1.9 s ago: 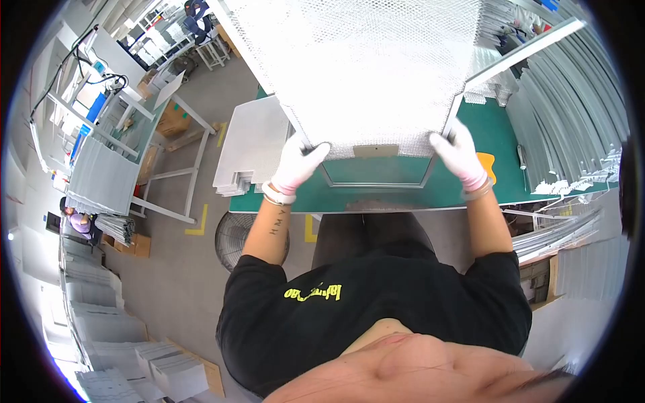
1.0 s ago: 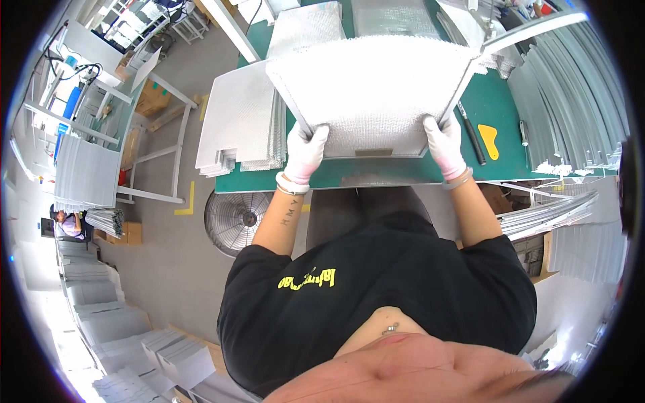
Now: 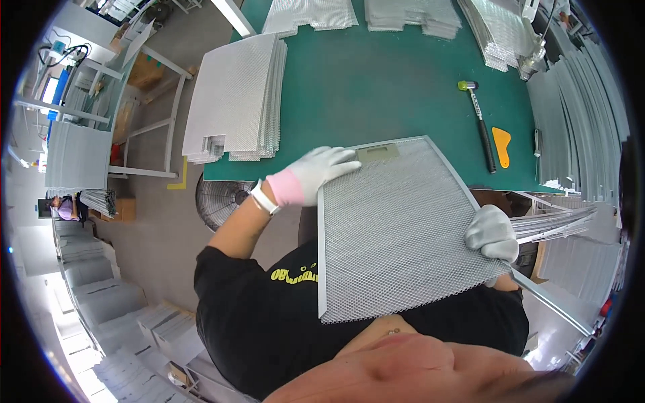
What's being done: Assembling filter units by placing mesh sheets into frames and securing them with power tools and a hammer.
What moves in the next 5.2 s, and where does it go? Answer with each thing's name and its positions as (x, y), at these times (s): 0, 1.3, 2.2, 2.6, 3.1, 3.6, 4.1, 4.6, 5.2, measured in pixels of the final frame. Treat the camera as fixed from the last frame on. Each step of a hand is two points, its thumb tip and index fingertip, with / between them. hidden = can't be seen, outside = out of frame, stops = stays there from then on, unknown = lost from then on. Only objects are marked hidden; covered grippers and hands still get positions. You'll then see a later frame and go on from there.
metal mesh filter with aluminium frame: (398, 230) (396, 170) (377, 108) (368, 120) (361, 127) (359, 117) (362, 113) (359, 117) (412, 128)
left hand: (340, 194)/(358, 164) (231, 198)/(314, 115) (285, 86)/(271, 99) (286, 81)/(287, 62) (292, 88)/(261, 58) (293, 54)/(233, 43) (285, 59)/(258, 45) (277, 67)/(256, 46) (445, 113)/(477, 102)
right hand: (492, 286)/(487, 250) (496, 141)/(492, 129) (489, 80)/(474, 38) (478, 94)/(434, 44) (417, 87)/(373, 47) (415, 70)/(365, 40) (414, 68)/(363, 38) (419, 77)/(367, 48) (480, 128)/(485, 112)

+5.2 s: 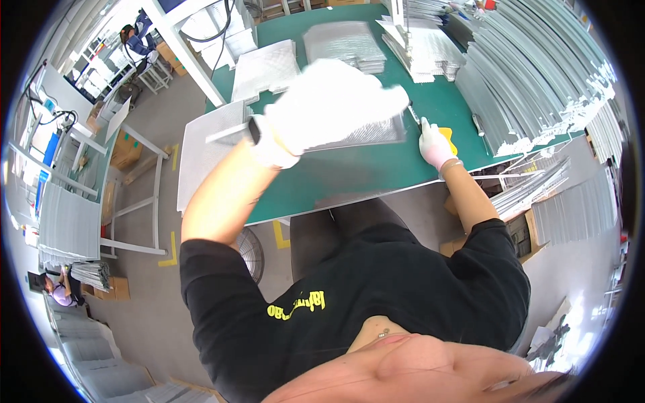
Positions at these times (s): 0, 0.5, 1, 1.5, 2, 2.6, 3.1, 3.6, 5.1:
metal mesh filter with aluminium frame: (348, 129) (309, 116) (310, 114) (309, 119) (306, 114) (308, 111) (304, 110) (301, 112) (308, 112)
mallet with yellow-green head and black handle: (419, 125) (485, 76) (456, 101) (423, 136) stops
orange electric screwdriver with grey screw feeder: (401, 15) (401, 15) (401, 15) (401, 15) (385, 17) (375, 23) (364, 36) (361, 48) (406, 25)
left hand: (366, 111)/(384, 95) (406, 106)/(387, 65) (402, 98)/(386, 64) (403, 112)/(394, 97) (398, 97)/(390, 97) (400, 96)/(395, 94) (401, 101)/(395, 98) stops
right hand: (425, 134)/(425, 119) (490, 114)/(486, 74) (466, 134)/(455, 102) (430, 149)/(425, 127) outside outside (396, 2)/outside (403, 21)/outside outside

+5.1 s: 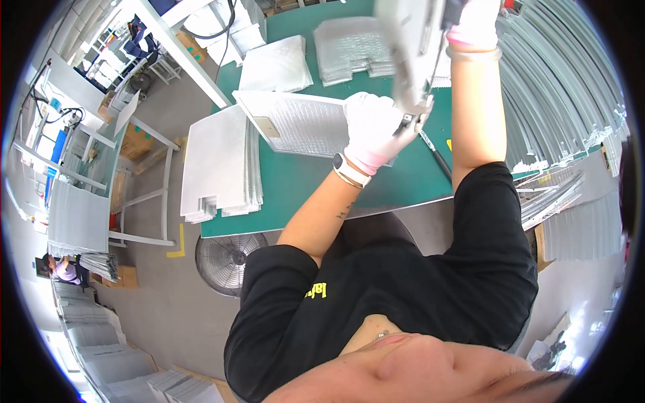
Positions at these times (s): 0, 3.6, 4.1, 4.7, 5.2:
metal mesh filter with aluminium frame: (310, 124) (311, 151) (312, 116) (310, 121) (316, 120)
orange electric screwdriver with grey screw feeder: (423, 35) hidden (440, 54) (412, 56) (435, 56)
left hand: (412, 119)/(404, 111) (408, 180)/(404, 167) (422, 132)/(408, 114) (398, 120)/(393, 111) (402, 125)/(404, 110)

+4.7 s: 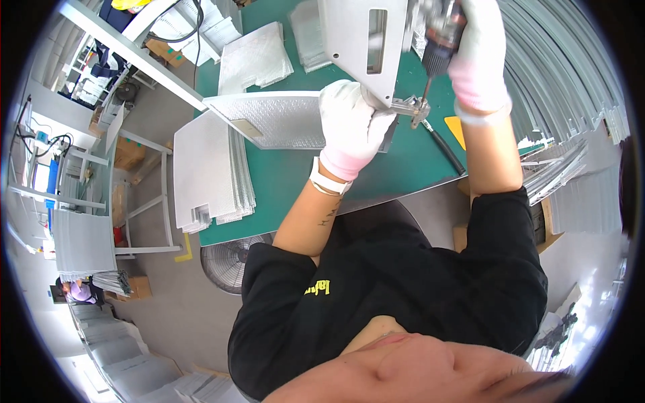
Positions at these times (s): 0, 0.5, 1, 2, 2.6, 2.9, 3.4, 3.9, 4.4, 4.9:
metal mesh filter with aluminium frame: (290, 120) (296, 117) (289, 123) (307, 186) stops
orange electric screwdriver with grey screw feeder: (403, 35) (431, 33) (401, 37) (451, 86) (451, 146) (461, 151) (460, 147) (453, 148) (454, 153) (446, 157)
left hand: (393, 107)/(386, 98) (397, 112)/(399, 95) (394, 116)/(392, 99) (349, 253)/(360, 237) (408, 203)/(448, 183) (430, 234)/(460, 195) (437, 240)/(458, 193) (446, 238)/(456, 195) (440, 216)/(451, 200) (433, 211)/(445, 202)

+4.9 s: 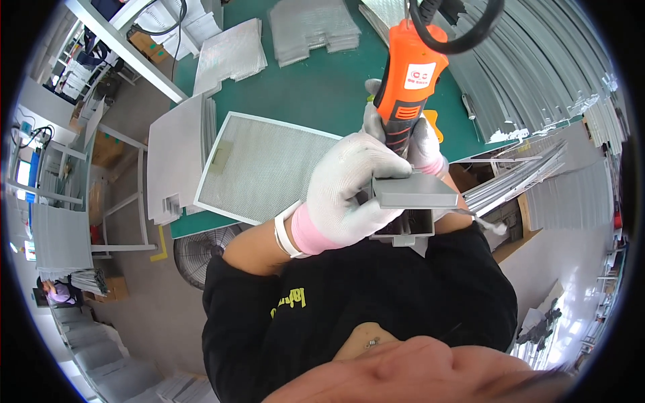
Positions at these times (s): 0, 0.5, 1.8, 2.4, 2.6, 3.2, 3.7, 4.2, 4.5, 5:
orange electric screwdriver with grey screw feeder: (403, 131) (382, 107) (357, 119) (357, 123) (355, 123) (330, 109) (339, 108) (332, 114) stops
manual screwdriver with dark green handle: (469, 109) (469, 109) (469, 109) (469, 109) (469, 109) (469, 106) (470, 105) (541, 244) (458, 251) (466, 227)
left hand: (393, 185)/(403, 173) (396, 154)/(393, 137) (377, 159)/(359, 119) (360, 155)/(352, 117) (359, 158)/(345, 114) (352, 165)/(313, 93) (364, 183)/(326, 97) (368, 182)/(326, 107) (371, 186)/(325, 113) (371, 181)/(332, 119)
right hand: (431, 116)/(363, 80) (412, 182)/(399, 158) (374, 163)/(372, 146) (364, 162)/(361, 148) (365, 161)/(360, 147) (408, 143)/(388, 132) (467, 102)/(469, 100) (518, 273)/(510, 242) (409, 262)/(422, 214) (418, 215)/(422, 182)

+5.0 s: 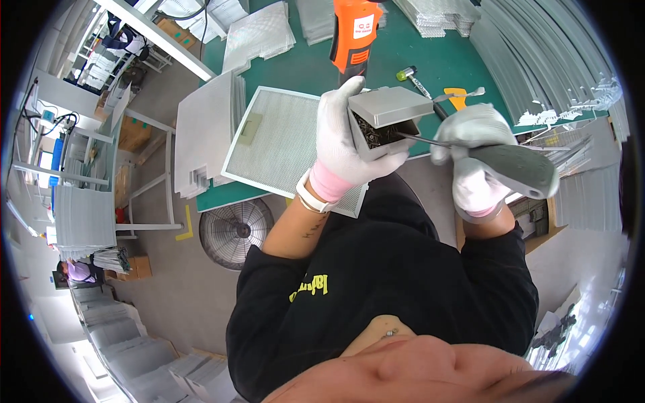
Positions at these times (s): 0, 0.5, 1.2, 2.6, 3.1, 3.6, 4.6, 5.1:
orange electric screwdriver with grey screw feeder: (360, 80) (361, 83) (363, 90) (358, 92) (356, 94) (357, 95) (359, 97) (373, 100)
manual screwdriver with dark green handle: (499, 164) (483, 181) (471, 210) (487, 206) (498, 180) (455, 236) (467, 221) (460, 252)
left hand: (401, 149)/(361, 83) (401, 154)/(366, 86) (402, 164)/(366, 95) (402, 167)/(368, 104) (402, 169)/(369, 107) (400, 170)/(364, 104) (400, 178)/(366, 110) (412, 180)/(388, 115)
right hand: (448, 169)/(451, 138) (413, 174)/(429, 146) (413, 208)/(429, 174) (447, 224)/(446, 179) (466, 207)/(448, 159) (406, 227)/(409, 200) (412, 229)/(422, 188) (410, 240)/(422, 214)

